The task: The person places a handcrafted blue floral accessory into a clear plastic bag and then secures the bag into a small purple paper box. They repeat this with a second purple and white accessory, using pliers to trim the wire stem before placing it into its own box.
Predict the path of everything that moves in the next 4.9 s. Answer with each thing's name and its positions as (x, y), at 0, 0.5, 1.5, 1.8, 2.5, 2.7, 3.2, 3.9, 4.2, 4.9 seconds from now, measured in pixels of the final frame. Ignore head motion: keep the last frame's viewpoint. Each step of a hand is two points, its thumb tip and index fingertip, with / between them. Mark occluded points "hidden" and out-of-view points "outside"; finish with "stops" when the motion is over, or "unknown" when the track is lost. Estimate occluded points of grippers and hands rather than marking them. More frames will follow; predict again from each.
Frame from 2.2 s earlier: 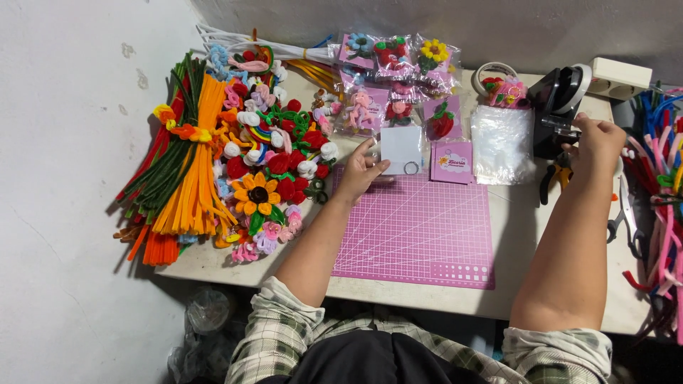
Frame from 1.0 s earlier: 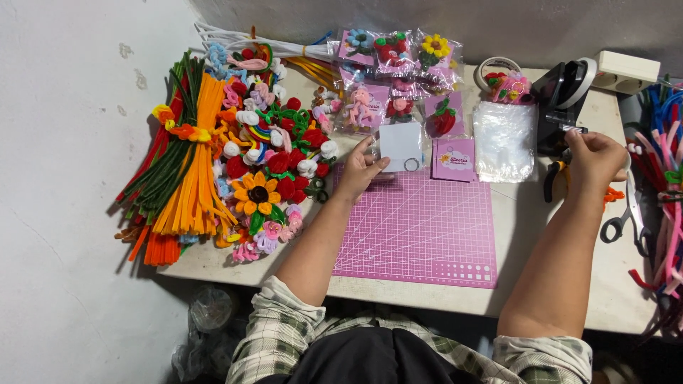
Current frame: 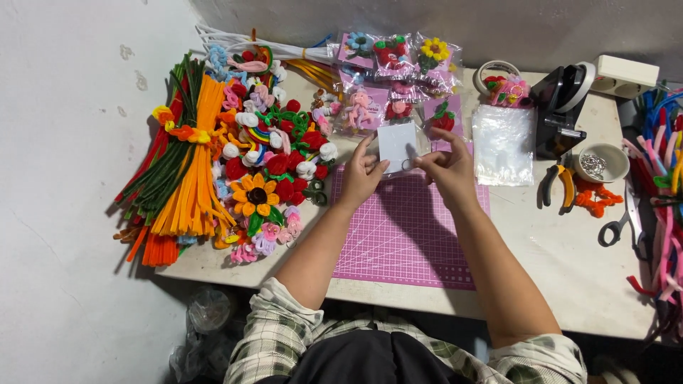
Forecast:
clear bag with blue flower keychain and card: (398, 147) (402, 145) (404, 148) (412, 141) (421, 51) stops
small strip of clear tape: (412, 162) (394, 164) hidden hidden hidden hidden hidden hidden hidden hidden
left hand: (390, 163)/(372, 133) (391, 160)/(373, 123) (394, 165)/(388, 150) (385, 154)/(379, 136) (371, 150)/(369, 138) (373, 150)/(369, 137) (369, 151)/(365, 136) (224, 142)/(227, 132) (226, 160)/(216, 135) (213, 165)/(220, 157)
right hand: (414, 161)/(431, 130) (399, 163)/(424, 153) (414, 169)/(420, 160) (421, 159)/(428, 152) (428, 69)/(452, 47) (431, 88)/(450, 48) (448, 151)/(450, 140) (435, 150)/(431, 148) stops

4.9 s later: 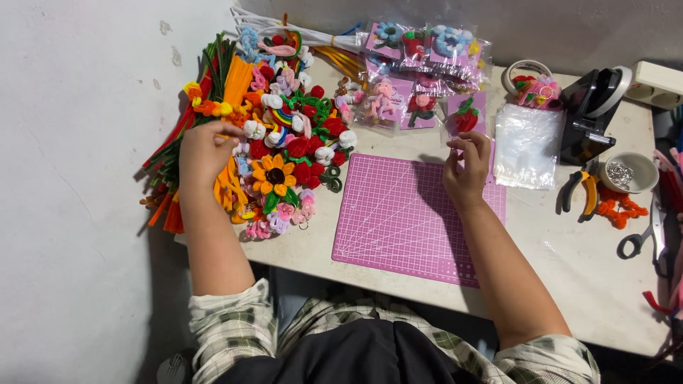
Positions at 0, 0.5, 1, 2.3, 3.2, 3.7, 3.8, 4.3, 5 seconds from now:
purple, pink and white pipe-cleaner charm: (273, 224) (273, 224) (277, 205) (421, 150) (423, 155) stops
left hand: (236, 142)/(243, 135) (281, 234)/(289, 211) (283, 209)/(287, 194) (423, 147)/(424, 135) (413, 140)/(408, 126) (420, 147)/(419, 126) (422, 151)/(421, 127) (422, 150)/(423, 130) (419, 150)/(423, 135)
right hand: (457, 147)/(450, 145) (456, 148)/(449, 146) (455, 149)/(446, 148) (424, 158)/(429, 143) (433, 154)/(437, 151) (435, 152)/(440, 147) (426, 157)/(431, 142) (429, 158)/(428, 149) (432, 159)/(436, 155)

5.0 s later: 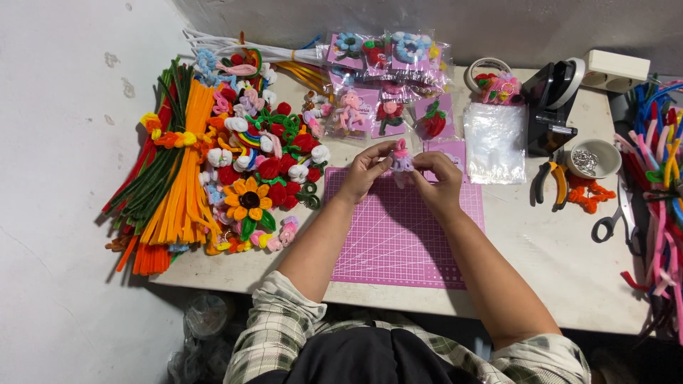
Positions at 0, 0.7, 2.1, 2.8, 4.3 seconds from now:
purple, pink and white pipe-cleaner charm: (401, 163) (399, 179) (403, 165) (405, 165) (396, 159)
right hand: (408, 166)/(411, 162) (405, 168)/(407, 164) (425, 165)/(415, 162) (404, 169)/(409, 163) (529, 166)/(562, 174)

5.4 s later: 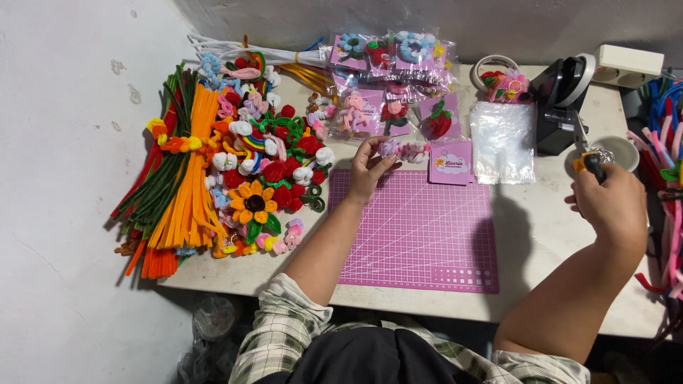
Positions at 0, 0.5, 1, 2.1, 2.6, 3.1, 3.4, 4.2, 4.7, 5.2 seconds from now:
purple, pink and white pipe-cleaner charm: (399, 150) (393, 134) (394, 136) (396, 138) (396, 137) (391, 138) (392, 139) (394, 133) stops
pliers with orange and black handles: (587, 157) (428, 178) (428, 179) (430, 180) (430, 179) (418, 176) stops
left hand: (393, 157)/(387, 142) (381, 148)/(373, 139) (386, 150)/(377, 140) (390, 153)/(380, 141) (387, 149)/(380, 143) (375, 147)/(379, 138) (376, 146)/(378, 140) (383, 151)/(385, 140) (390, 154)/(387, 140) (398, 159)/(386, 137)
right hand: (586, 174)/(575, 183) (443, 204)/(420, 191) (436, 205)/(419, 199) (439, 205)/(423, 196) (440, 197)/(428, 191) (429, 197)/(420, 188) (431, 195)/(420, 188) (433, 191)/(424, 182) stops

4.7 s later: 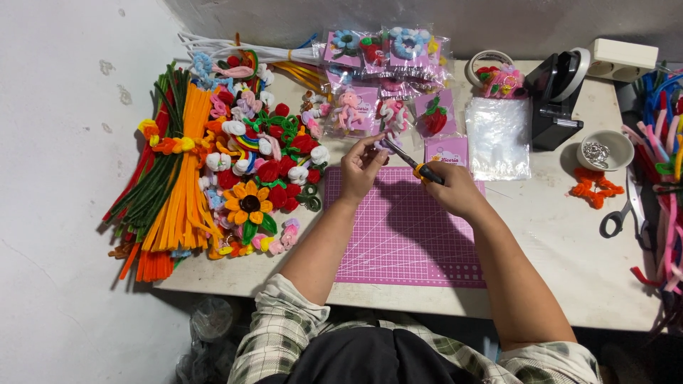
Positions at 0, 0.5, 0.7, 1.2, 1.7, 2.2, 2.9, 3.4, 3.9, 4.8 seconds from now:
purple, pink and white pipe-cleaner charm: (388, 128) (386, 128) (385, 128) (385, 130) (389, 135) (390, 137) (390, 138) (390, 138) (381, 135) (393, 149)
pliers with orange and black handles: (417, 169) (413, 169) (411, 168) (413, 175) (418, 177) (420, 177) (420, 177) (421, 177) (455, 150) (600, 145)
right hand: (428, 187)/(419, 180) (424, 187)/(415, 180) (420, 189)/(411, 180) (425, 196)/(417, 173) (430, 196)/(420, 182) (429, 195)/(421, 182) (429, 195)/(421, 184) (429, 195)/(419, 183) (458, 178)/(453, 154) (582, 154)/(608, 153)

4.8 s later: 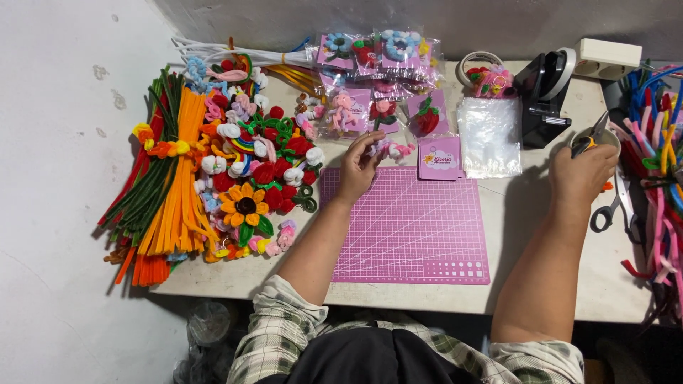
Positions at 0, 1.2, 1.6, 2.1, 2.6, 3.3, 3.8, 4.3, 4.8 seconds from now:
purple, pink and white pipe-cleaner charm: (387, 149) (392, 154) (391, 152) (387, 147) (386, 151) (401, 168) (399, 167) (394, 163) (393, 159)
pliers with orange and black handles: (588, 142) (540, 169) stops
left hand: (382, 153)/(382, 136) (384, 156)/(387, 145) (387, 158)/(389, 141) (382, 155)/(355, 123) (382, 156)/(368, 127) (401, 170)/(397, 151) stops
right hand: (571, 152)/(596, 150) (452, 168)/(452, 160) (411, 165)/(412, 161) (409, 165)/(413, 164) (409, 177)/(409, 173) (398, 170)/(408, 153) stops

